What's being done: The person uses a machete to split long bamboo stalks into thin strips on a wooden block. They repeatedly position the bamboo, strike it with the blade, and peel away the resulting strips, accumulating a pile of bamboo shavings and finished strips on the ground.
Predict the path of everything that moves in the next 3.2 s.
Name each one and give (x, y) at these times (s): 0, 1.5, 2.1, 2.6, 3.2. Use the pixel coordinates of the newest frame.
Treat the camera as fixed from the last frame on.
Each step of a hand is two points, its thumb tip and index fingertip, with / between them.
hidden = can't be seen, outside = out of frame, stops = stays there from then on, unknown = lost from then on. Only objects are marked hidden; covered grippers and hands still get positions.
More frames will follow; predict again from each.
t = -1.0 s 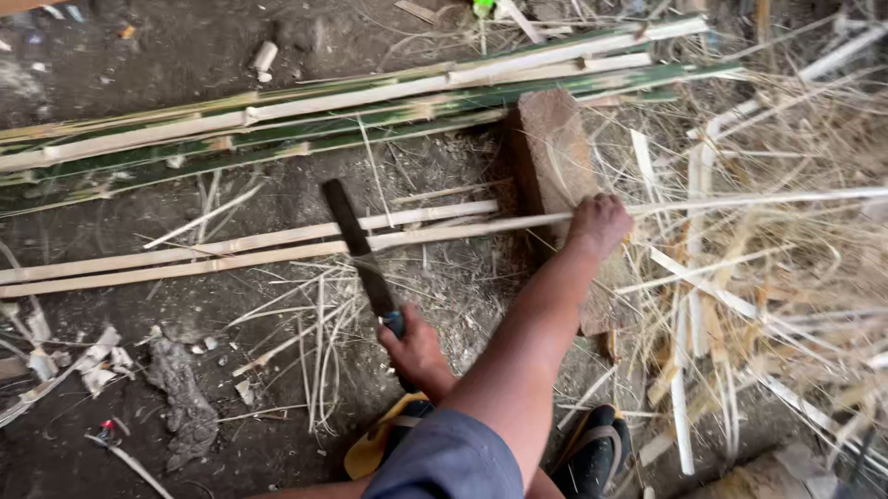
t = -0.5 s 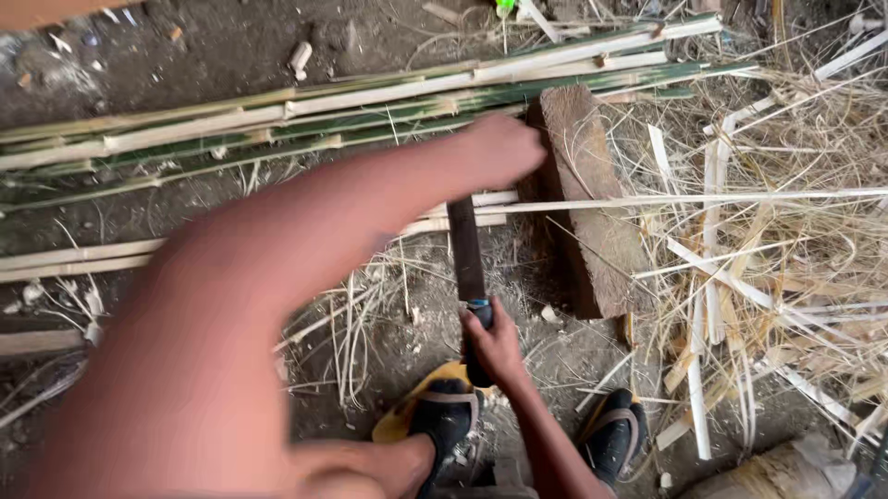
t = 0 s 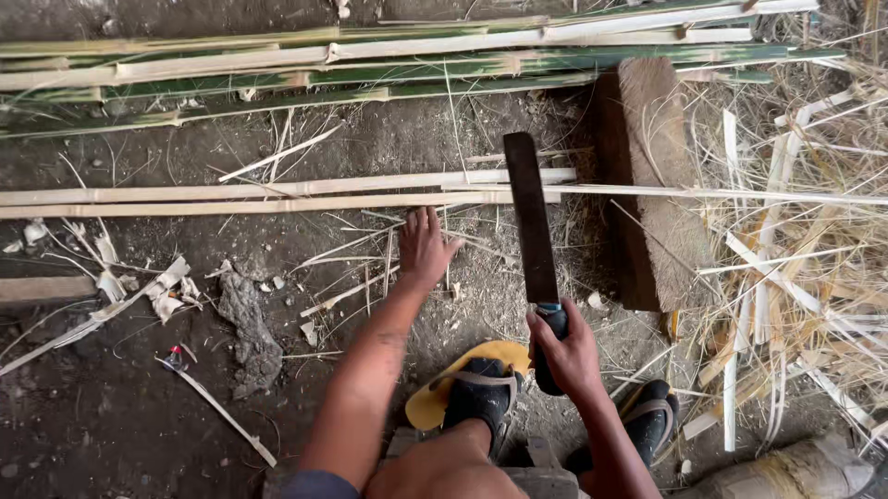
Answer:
machete with dark blade and black handle: (536, 256) (501, 287) (807, 358) (750, 354) (734, 382)
long pale bamboo strip: (666, 193) (666, 193) (666, 193) (666, 193) (871, 242)
bunch of thin bamboo shavings: (384, 252) (424, 280) outside hidden hidden
left hand: (458, 245)/(431, 208) (407, 294)/(401, 287) outside (566, 219)/(563, 192) (627, 232)/(626, 197)
right hand: (530, 319)/(540, 320) (507, 345)/(518, 344) (742, 367)/(735, 372) (700, 373)/(707, 379) (674, 396)/(689, 405)

